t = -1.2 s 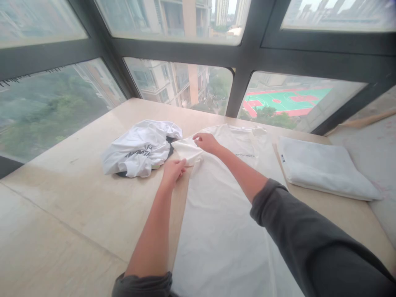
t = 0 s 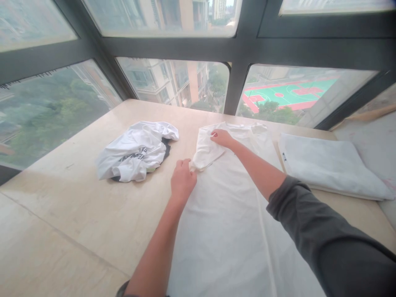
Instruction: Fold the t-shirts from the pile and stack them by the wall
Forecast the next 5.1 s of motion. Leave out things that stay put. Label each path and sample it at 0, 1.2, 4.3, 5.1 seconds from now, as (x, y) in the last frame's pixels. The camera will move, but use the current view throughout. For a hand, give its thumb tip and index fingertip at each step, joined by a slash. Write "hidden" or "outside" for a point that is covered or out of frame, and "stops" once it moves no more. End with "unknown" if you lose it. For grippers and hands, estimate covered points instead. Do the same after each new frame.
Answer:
white t-shirt with small chest print: (232, 210) (232, 207) (263, 219) (256, 214)
left hand: (192, 173)/(193, 164) (189, 163)/(193, 159) outside (248, 227)/(245, 203)
right hand: (212, 138)/(211, 136) (210, 140)/(208, 133) (246, 155)/(241, 148) (247, 194)/(247, 177)

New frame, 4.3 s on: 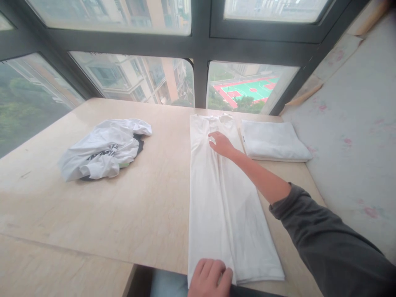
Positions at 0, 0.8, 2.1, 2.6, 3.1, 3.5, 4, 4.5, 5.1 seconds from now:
white t-shirt with small chest print: (224, 190) (222, 188) (220, 190) (221, 200) (233, 236) (219, 199) (220, 198) (220, 198) (217, 201)
left hand: (223, 274)/(228, 282) (215, 199)/(212, 181) (203, 277)/(211, 266) (187, 296)/(200, 286) outside (188, 186)/(189, 179) (195, 208)/(197, 198) (196, 229)/(199, 221) (204, 147)/(201, 149)
right hand: (212, 142)/(208, 137) (215, 174)/(214, 161) (249, 261)/(240, 244) (272, 288)/(256, 280) outside (246, 180)/(240, 173) (252, 192)/(244, 184) (252, 207)/(245, 203) (214, 145)/(216, 144)

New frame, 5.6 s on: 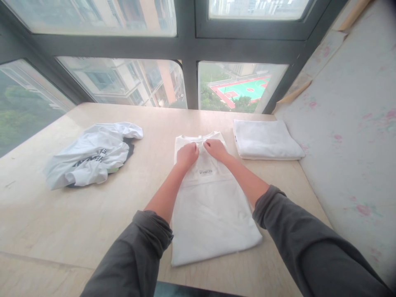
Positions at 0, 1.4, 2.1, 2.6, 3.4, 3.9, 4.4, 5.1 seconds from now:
white t-shirt with small chest print: (210, 200) (211, 197) (207, 193) (209, 196) (210, 201) (214, 240) (204, 200) (203, 197)
left hand: (197, 147)/(196, 152) (199, 166)/(199, 155) (194, 271)/(192, 258) (177, 262)/(190, 250) (172, 264)/(181, 264) (167, 234)/(169, 229) (171, 174)/(172, 171) (198, 197)/(195, 181)
right hand: (206, 143)/(206, 148) (207, 160)/(206, 150) (250, 243)/(243, 236) (262, 241)/(252, 239) (264, 243)/(253, 233) (260, 212)/(259, 190) (223, 162)/(221, 153) (212, 187)/(209, 175)

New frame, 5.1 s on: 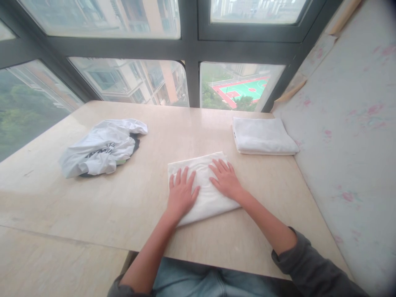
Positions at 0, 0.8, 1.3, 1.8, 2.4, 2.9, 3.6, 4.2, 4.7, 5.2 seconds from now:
white t-shirt with small chest print: (203, 187) (200, 191) (204, 189) (260, 130) (259, 131) (264, 135) stops
white t-shirt with bold black slogan: (102, 148) (102, 148) (102, 148) (102, 148) (102, 148) (102, 148) (108, 149) (36, 98) (181, 168) (192, 179)
left hand: (198, 187)/(196, 173) (173, 186)/(175, 191) (182, 183)/(179, 177) (238, 118)/(233, 113) (241, 129)/(235, 127) (212, 155)/(213, 149) (120, 159)/(111, 154) outside (161, 110)/(161, 107) (179, 171)/(174, 161)
right hand: (212, 178)/(209, 168) (225, 177)/(227, 178) (229, 171)/(225, 166) (289, 117)/(286, 111) (277, 129)/(279, 127) (262, 163)/(262, 152) (215, 181)/(210, 173) (215, 181)/(210, 173) (235, 171)/(231, 166) (227, 186)/(225, 176)

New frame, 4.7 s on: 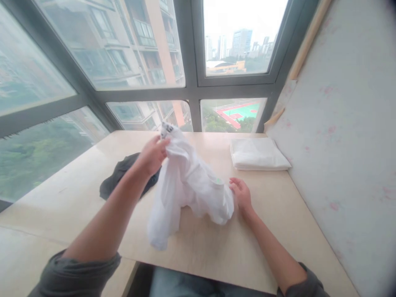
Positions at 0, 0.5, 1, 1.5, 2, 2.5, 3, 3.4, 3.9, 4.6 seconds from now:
white t-shirt with bold black slogan: (186, 183) (195, 194) (196, 197) (195, 195) (196, 198) (197, 196) (194, 198) (195, 201) (196, 200) (200, 196)
left hand: (171, 138)/(171, 135) (183, 184)/(179, 177) (171, 202)/(168, 190) (198, 205)/(200, 200) (173, 194)/(175, 201) (174, 206)/(182, 195) (162, 207)/(164, 203) (169, 227)/(176, 223) (181, 224)/(184, 217) (194, 212)/(193, 202)
right hand: (232, 185)/(230, 181) (224, 197)/(222, 189) (236, 206)/(231, 204) (211, 218)/(206, 205) (212, 221)/(210, 208) (215, 222)/(209, 207) (220, 216)/(217, 213) (220, 236)/(220, 237) (210, 226)/(207, 212) (246, 189)/(244, 184)

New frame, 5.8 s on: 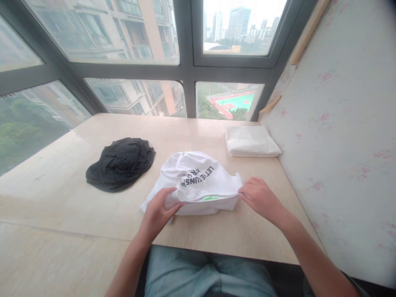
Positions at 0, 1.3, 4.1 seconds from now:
left hand: (181, 203)/(176, 191) (235, 184)/(245, 177) (147, 112)/(148, 110)
right hand: (240, 195)/(239, 197) (201, 219)/(203, 210) unknown

